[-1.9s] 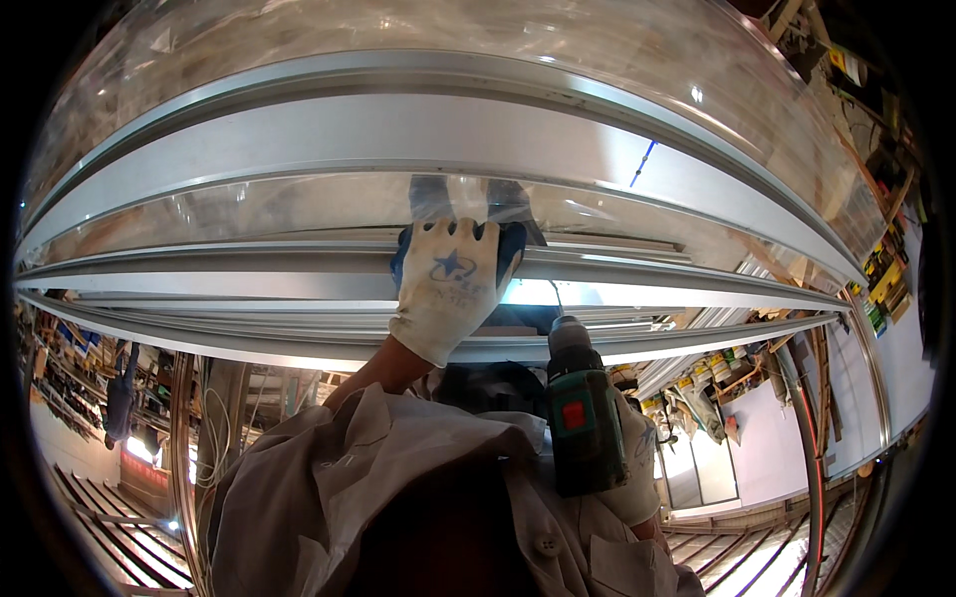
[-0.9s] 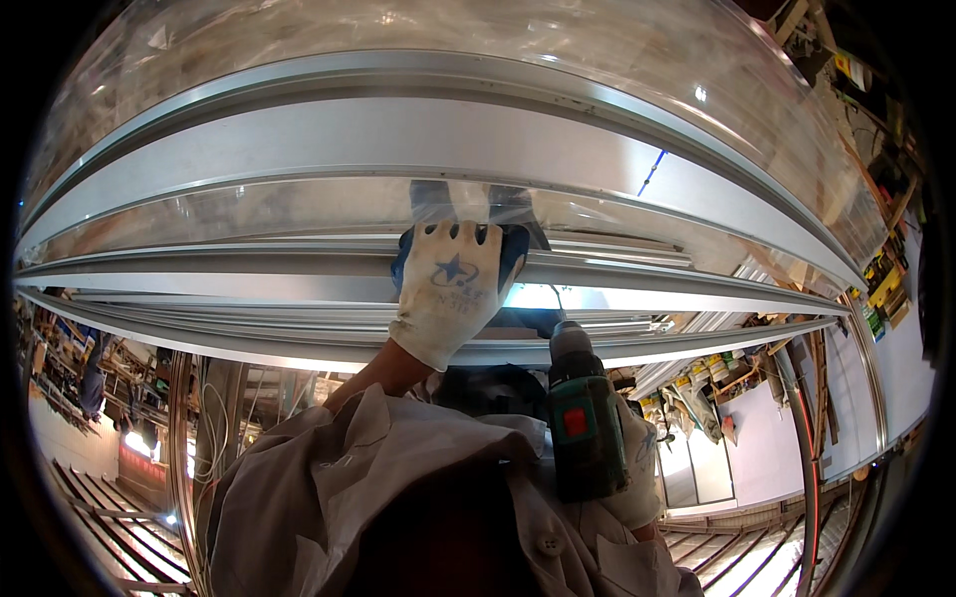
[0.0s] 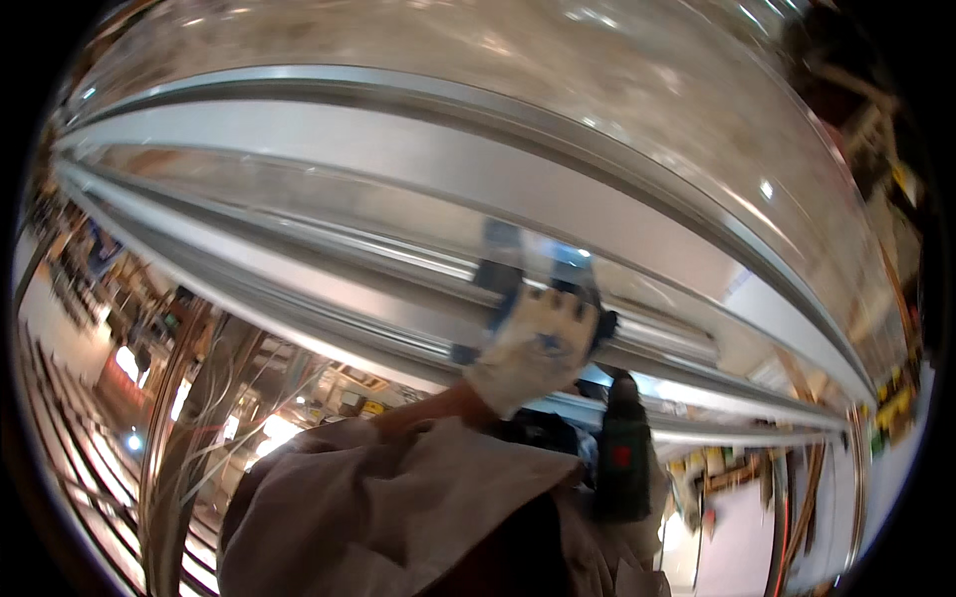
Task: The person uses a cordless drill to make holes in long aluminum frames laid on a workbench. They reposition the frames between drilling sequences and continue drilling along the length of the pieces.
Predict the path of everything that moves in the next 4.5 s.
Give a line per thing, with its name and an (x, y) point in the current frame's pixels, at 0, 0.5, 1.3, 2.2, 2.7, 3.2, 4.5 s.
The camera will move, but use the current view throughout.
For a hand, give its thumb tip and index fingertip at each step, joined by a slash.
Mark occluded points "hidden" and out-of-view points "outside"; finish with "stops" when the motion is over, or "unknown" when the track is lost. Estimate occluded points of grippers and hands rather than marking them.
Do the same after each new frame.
green and black cordless drill: (623, 451) (628, 412) (578, 454) (561, 457) (557, 459) (549, 455) (521, 461)
long silver aluminum frame: (500, 328) (344, 241) (447, 274) (479, 295) (483, 297) (496, 311) (514, 328)
left hand: (595, 345)/(574, 309) (583, 302)/(568, 296) (558, 286)/(547, 261) (547, 290)/(527, 268) (545, 288)/(535, 261) (547, 296)/(532, 276) (533, 296)/(516, 280)
right hand: (593, 466)/(619, 428) (588, 422)/(603, 386) (551, 476)/(565, 460) (529, 472)/(555, 461) (530, 474)/(555, 457) (525, 475)/(552, 454) (495, 485)/(543, 450)

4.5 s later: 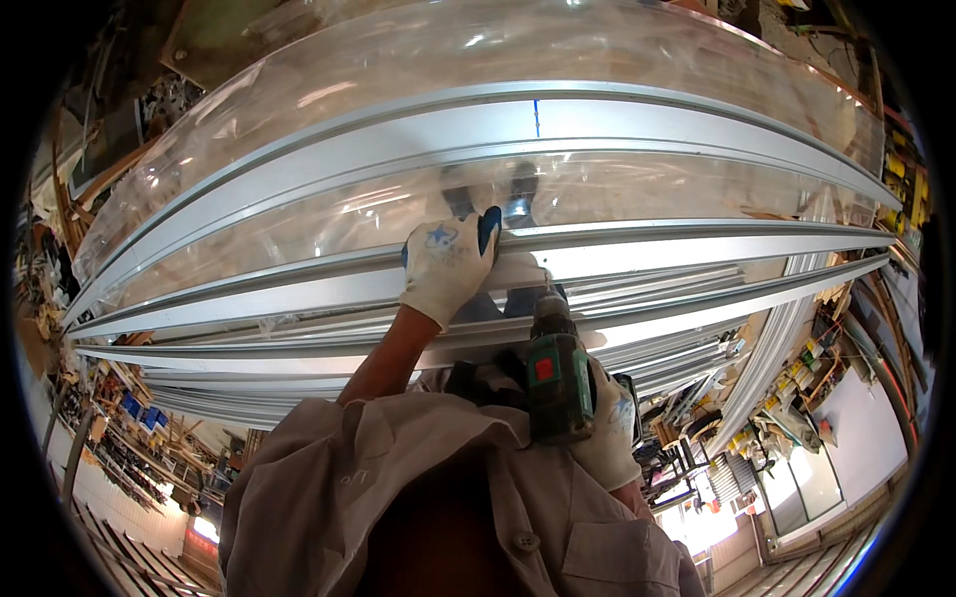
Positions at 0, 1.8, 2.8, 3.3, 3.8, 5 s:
left hand: (490, 229)/(475, 229) (491, 244)/(472, 234) (488, 244)/(470, 235) (488, 250)/(475, 238) stops
right hand: (545, 411)/(571, 352) (521, 409)/(552, 364) (521, 406)/(551, 363) (527, 399)/(550, 367) (523, 399)/(552, 358) (533, 402)/(555, 364)

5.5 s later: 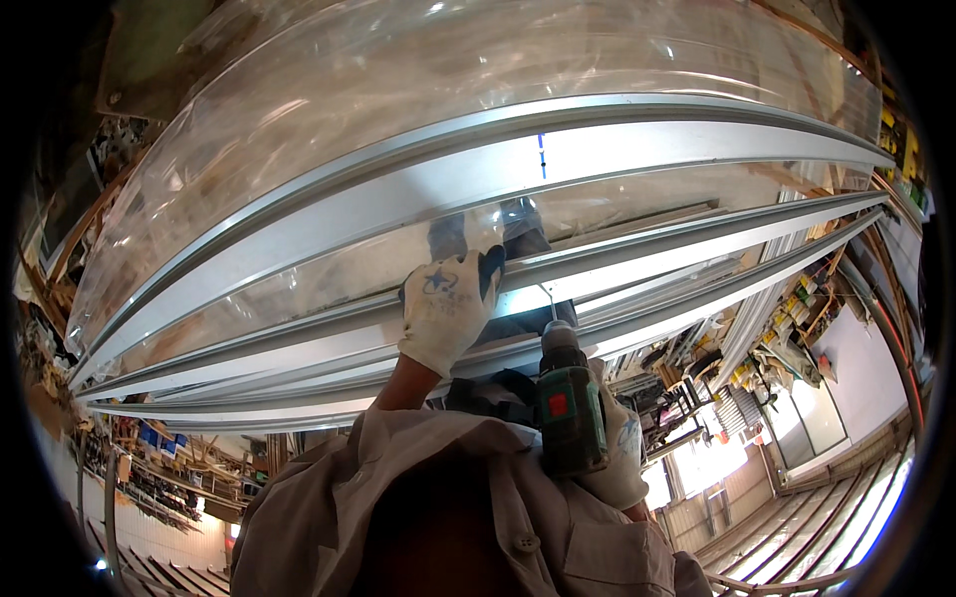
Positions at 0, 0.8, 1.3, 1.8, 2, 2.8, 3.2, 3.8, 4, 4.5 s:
green and black cordless drill: (569, 404) (568, 404) (570, 402) (570, 402) (569, 402) (570, 402) (570, 403) (563, 394) (566, 379) (595, 388)
left hand: (491, 277)/(476, 258) (493, 277)/(475, 260) (491, 275)/(476, 257) (491, 275)/(475, 259) (491, 276)/(475, 258) (490, 275)/(476, 256) (491, 275)/(475, 259) (487, 287)/(469, 269) (486, 283)/(470, 267) (498, 257)/(479, 259)
right hand: (553, 430)/(573, 388) (549, 436)/(570, 389) (552, 435)/(579, 396) (552, 437)/(580, 398) (550, 442)/(583, 385) (551, 439)/(581, 397) (553, 436)/(581, 404) (550, 421)/(570, 381) (555, 402)/(571, 368) (579, 426)/(593, 392)

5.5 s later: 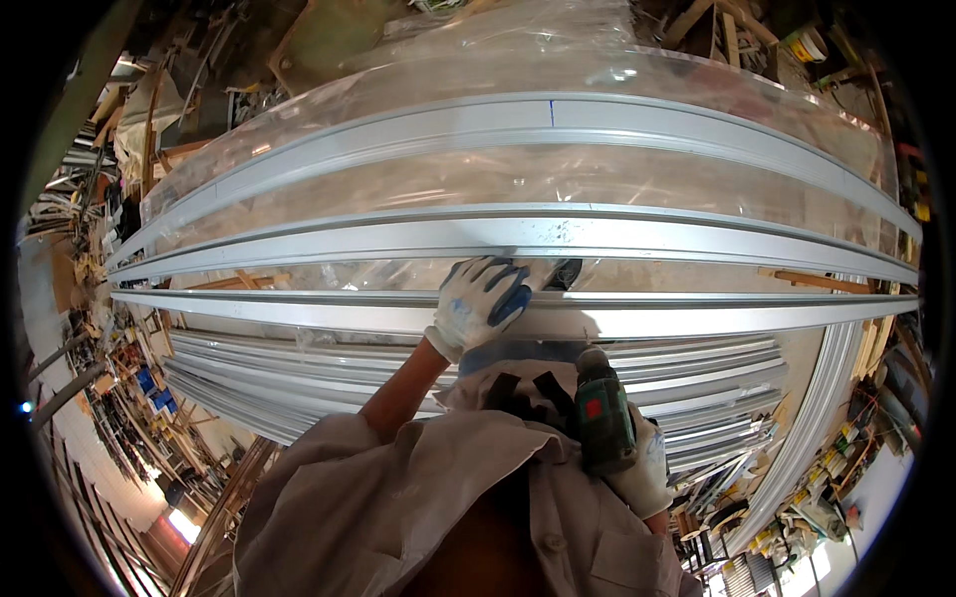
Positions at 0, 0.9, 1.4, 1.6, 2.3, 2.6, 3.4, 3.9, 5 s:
green and black cordless drill: (602, 413) (583, 413) (584, 407) (584, 404) (583, 401) stops
left hand: (518, 305)/(524, 271) (531, 330)/(541, 285) (537, 304)/(525, 291) (538, 298)/(520, 299) (542, 293)/(521, 302) (543, 292)/(522, 302) (542, 298)/(524, 297) (527, 346)/(528, 303) (527, 340)/(529, 305)
right hand: (590, 442)/(609, 416) (562, 439)/(583, 418) (564, 435)/(587, 410) (570, 429)/(587, 407) (570, 425)/(585, 403) (570, 425)/(585, 404) (567, 425)/(583, 398) stops

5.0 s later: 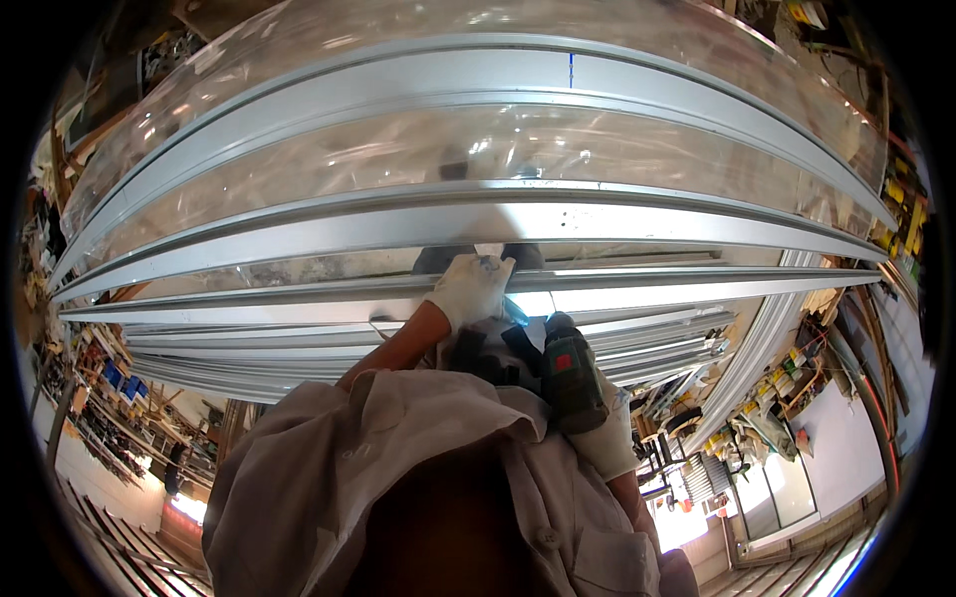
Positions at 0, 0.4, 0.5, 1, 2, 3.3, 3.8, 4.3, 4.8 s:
left hand: (506, 306)/(503, 264) (501, 318)/(502, 265) (501, 319)/(501, 266) stops
right hand: (555, 402)/(569, 372) (552, 406)/(565, 379) (552, 405)/(566, 380) (543, 407)/(562, 384) (539, 409)/(560, 383) (534, 414)/(559, 382) (538, 415)/(561, 382) stops

